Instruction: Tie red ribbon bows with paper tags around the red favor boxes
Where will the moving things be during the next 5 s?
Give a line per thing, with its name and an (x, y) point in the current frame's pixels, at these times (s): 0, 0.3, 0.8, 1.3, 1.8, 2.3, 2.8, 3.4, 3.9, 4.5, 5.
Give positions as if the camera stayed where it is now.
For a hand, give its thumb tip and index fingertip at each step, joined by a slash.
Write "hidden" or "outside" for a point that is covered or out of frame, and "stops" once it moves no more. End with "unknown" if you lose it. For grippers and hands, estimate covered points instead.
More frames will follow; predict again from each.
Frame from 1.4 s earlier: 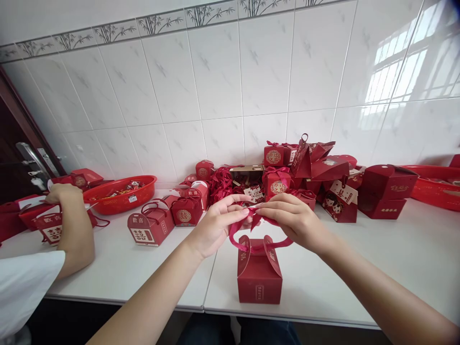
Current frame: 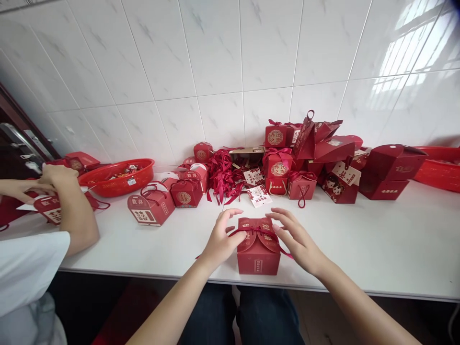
red satin ribbon: (257, 231) (256, 231) (258, 236) (265, 232) (274, 219) (260, 223) (251, 231) (246, 235) (253, 222) (260, 224) (256, 229)
left hand: (242, 231)/(242, 214) (245, 235)/(238, 215) (248, 237)/(230, 245) (251, 231)/(245, 215) (262, 221)/(261, 206) (250, 227)/(249, 216) (240, 234)/(238, 241) (237, 237)/(224, 248) (256, 204)/(255, 216) (252, 226)/(251, 231) (248, 234)/(252, 233)
right hand: (276, 225)/(266, 219) (270, 229)/(272, 228) (276, 231)/(300, 241) (284, 222)/(289, 240) (287, 220)/(289, 232) (263, 222)/(263, 227) (261, 226)/(262, 232) (261, 227)/(260, 231) (257, 236)/(249, 231) (260, 224)/(264, 225) (259, 232)/(252, 225)

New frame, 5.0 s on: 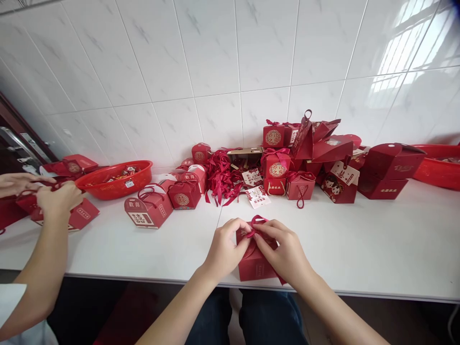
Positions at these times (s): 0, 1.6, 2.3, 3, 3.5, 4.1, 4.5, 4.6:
red satin ribbon: (254, 231) (258, 238) (257, 243) (255, 243) (255, 246) (253, 253) stops
left hand: (246, 236)/(249, 235) (251, 241)/(253, 241) (245, 241)/(250, 241) (242, 238)/(249, 239) (240, 236)/(249, 228) (241, 236)/(247, 238) (238, 239)/(243, 239) (237, 241)/(243, 239)
right hand: (257, 234)/(249, 227) (278, 243)/(274, 226) (295, 223)/(290, 222) (266, 236)/(252, 230) (269, 237)/(243, 245) (267, 246)/(245, 256) stops

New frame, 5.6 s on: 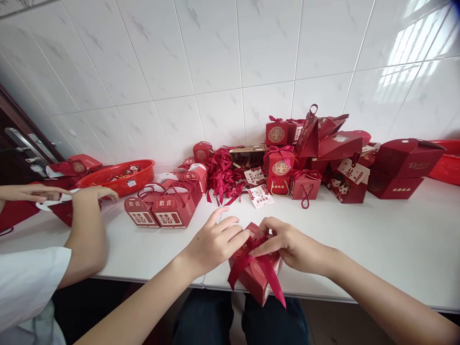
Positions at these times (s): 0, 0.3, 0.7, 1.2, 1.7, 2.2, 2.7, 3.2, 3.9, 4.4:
red petal-top favor box: (255, 265) (257, 267) (258, 266) (257, 266) (263, 266) (260, 268) (259, 268) (260, 269) (278, 256) (333, 161)
red satin ribbon: (253, 256) (252, 253) (253, 253) (255, 250) (260, 245) (256, 246) (255, 246) (256, 246) (276, 238) (337, 146)
left hand: (238, 234)/(249, 236) (241, 234)/(255, 230) (240, 241)/(248, 241) (253, 234)/(245, 246) (263, 238)/(260, 242) (262, 241)/(258, 244) (263, 246)/(258, 244) (263, 245)/(260, 247) (280, 232)/(277, 236) (268, 210)/(263, 200)
right hand: (273, 245)/(249, 258) (274, 245)/(249, 258) (274, 246)/(249, 259) (267, 250)/(249, 260) (273, 233)/(268, 231) (266, 233)/(267, 241) (274, 227)/(280, 237) (276, 227)/(282, 235) (300, 262)/(299, 228) (317, 178)/(355, 154)

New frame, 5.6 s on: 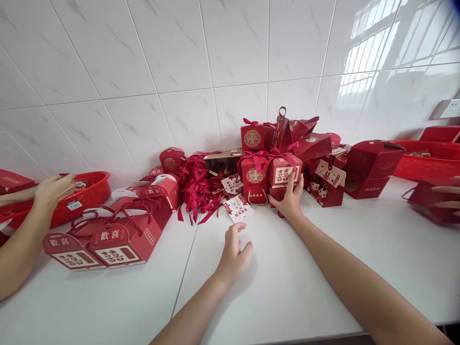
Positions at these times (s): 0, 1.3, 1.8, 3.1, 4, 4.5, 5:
red favor box with cord handles: (126, 240) (123, 242) (178, 236) (175, 245) (178, 240) (181, 243) (181, 238)
left hand: (249, 243)/(246, 228) (151, 238)/(94, 240) (180, 248)/(152, 223) (175, 265)/(174, 225) (182, 259)/(178, 228) (187, 258)/(182, 232) (187, 258)/(180, 238)
right hand: (268, 195)/(292, 172) (264, 209)/(269, 187) (263, 210)/(268, 188) (280, 239)/(273, 219) (303, 268)/(299, 245) (312, 261)/(313, 248) (310, 268)/(313, 246)

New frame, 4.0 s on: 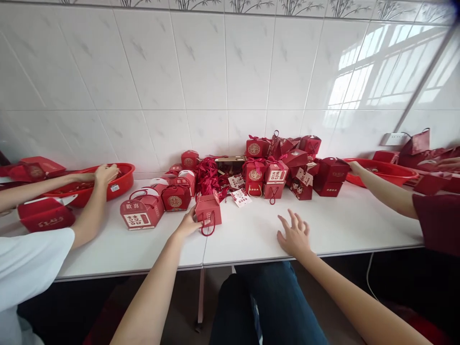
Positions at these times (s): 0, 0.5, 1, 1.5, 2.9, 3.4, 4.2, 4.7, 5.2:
red favor box with cord handles: (208, 209) (208, 212) (208, 210) (208, 208) hidden hidden (236, 201) stops
left hand: (209, 221)/(203, 205) (211, 222)/(205, 209) (209, 224)/(202, 214) (206, 226)/(201, 215) unknown
right hand: (282, 230)/(281, 218) (288, 227)/(290, 223) (286, 231)/(290, 221) (273, 213)/(275, 219) unknown

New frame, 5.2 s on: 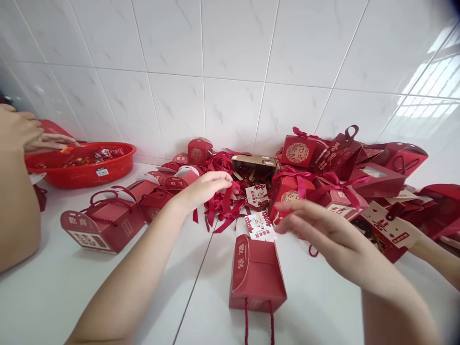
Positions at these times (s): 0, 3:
red favor box with cord handles: (257, 274) (259, 260)
red satin ribbon: (227, 195) (306, 293)
left hand: (233, 183)/(232, 190) (251, 249)/(269, 243)
right hand: (295, 224)/(278, 211) (312, 261)/(304, 273)

